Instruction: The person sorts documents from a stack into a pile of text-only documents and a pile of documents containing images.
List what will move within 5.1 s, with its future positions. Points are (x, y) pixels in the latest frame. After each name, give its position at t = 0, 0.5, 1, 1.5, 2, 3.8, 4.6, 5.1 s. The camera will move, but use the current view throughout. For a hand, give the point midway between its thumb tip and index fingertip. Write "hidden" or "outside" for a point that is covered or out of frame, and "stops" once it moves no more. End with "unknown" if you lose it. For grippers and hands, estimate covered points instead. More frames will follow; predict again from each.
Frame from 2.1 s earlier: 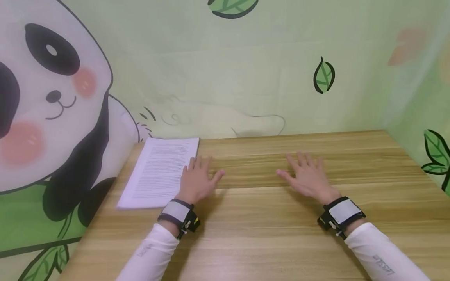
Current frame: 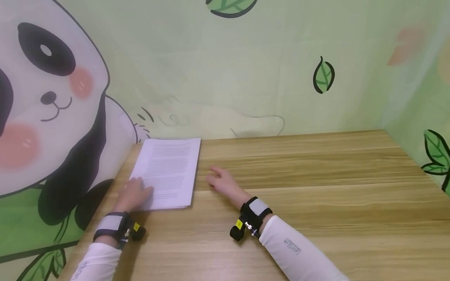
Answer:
full-page text document: (163, 172) (177, 171) (190, 163) (205, 154) (231, 151) (325, 165) (323, 168) (323, 168)
left hand: (152, 183) (162, 182) (164, 172) (179, 164) (204, 161) (287, 182) (289, 184) (287, 181)
right hand: (207, 169) (197, 174) (209, 171) (228, 164) (251, 161) unknown

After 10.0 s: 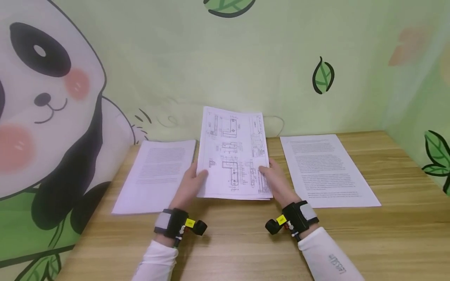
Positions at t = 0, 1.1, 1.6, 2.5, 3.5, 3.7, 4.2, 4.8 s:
technical drawing document: (233, 155) (238, 172) stops
partly filled text document: (157, 175) (157, 175) (157, 175) (157, 175) (158, 175) (160, 176) (172, 174) (178, 162)
left hand: (205, 163) (213, 178) (203, 172) (155, 174) (145, 185) (147, 186) (155, 182) (150, 171)
right hand: (254, 160) (257, 168) (256, 170) (230, 159) (187, 177) (189, 177) (193, 182) (205, 172)

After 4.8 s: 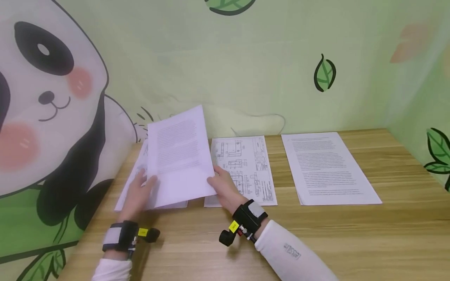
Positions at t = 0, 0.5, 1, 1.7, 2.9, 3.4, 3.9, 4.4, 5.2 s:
partly filled text document: (180, 159) (196, 150) (229, 145) (278, 140) (322, 154) (324, 164) stops
left hand: (152, 169) (176, 164) (204, 159) (247, 162) (292, 183) (297, 188) (297, 189) (275, 166) (200, 152)
right hand: (207, 170) (227, 162) (256, 157) (302, 150) (347, 160) (349, 167) (350, 165) (321, 152) (264, 150)

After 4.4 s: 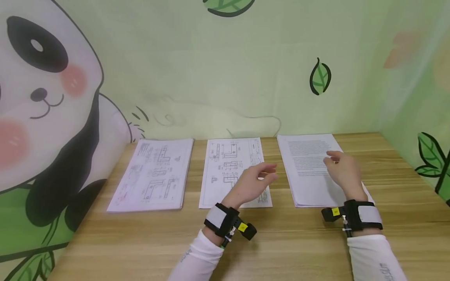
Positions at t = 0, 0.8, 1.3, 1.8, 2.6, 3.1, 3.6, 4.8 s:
technical drawing document with red mark: (153, 173) (153, 173) (153, 173) (153, 173) (156, 172) (168, 171) (179, 158) (230, 146)
left hand: (271, 168) (196, 152) (163, 161) (144, 171) (141, 177) (147, 176) (150, 169) (205, 161)
right hand: (316, 155) (260, 151) (226, 159) (201, 168) (186, 174) (190, 179) (205, 169) (253, 156)

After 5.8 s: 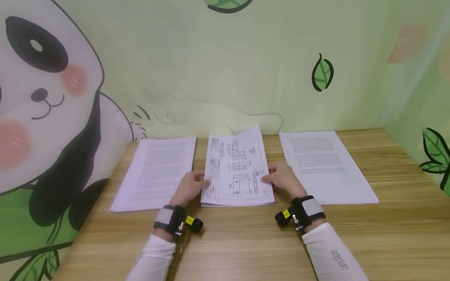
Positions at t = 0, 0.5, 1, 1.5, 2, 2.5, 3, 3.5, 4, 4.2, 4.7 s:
text document: (156, 172) (156, 172) (156, 172) (156, 172) (156, 172) (156, 172) (156, 172) (158, 171) (166, 171) (172, 170) (176, 162)
left hand: (208, 175) (209, 177) (203, 170) (179, 157) (152, 165) (147, 174) (145, 177) (146, 176) (149, 175) (152, 175) (151, 168)
right hand: (256, 174) (258, 176) (260, 166) (246, 157) (220, 161) (200, 166) (192, 171) (192, 174) (193, 174) (191, 177) (200, 169)

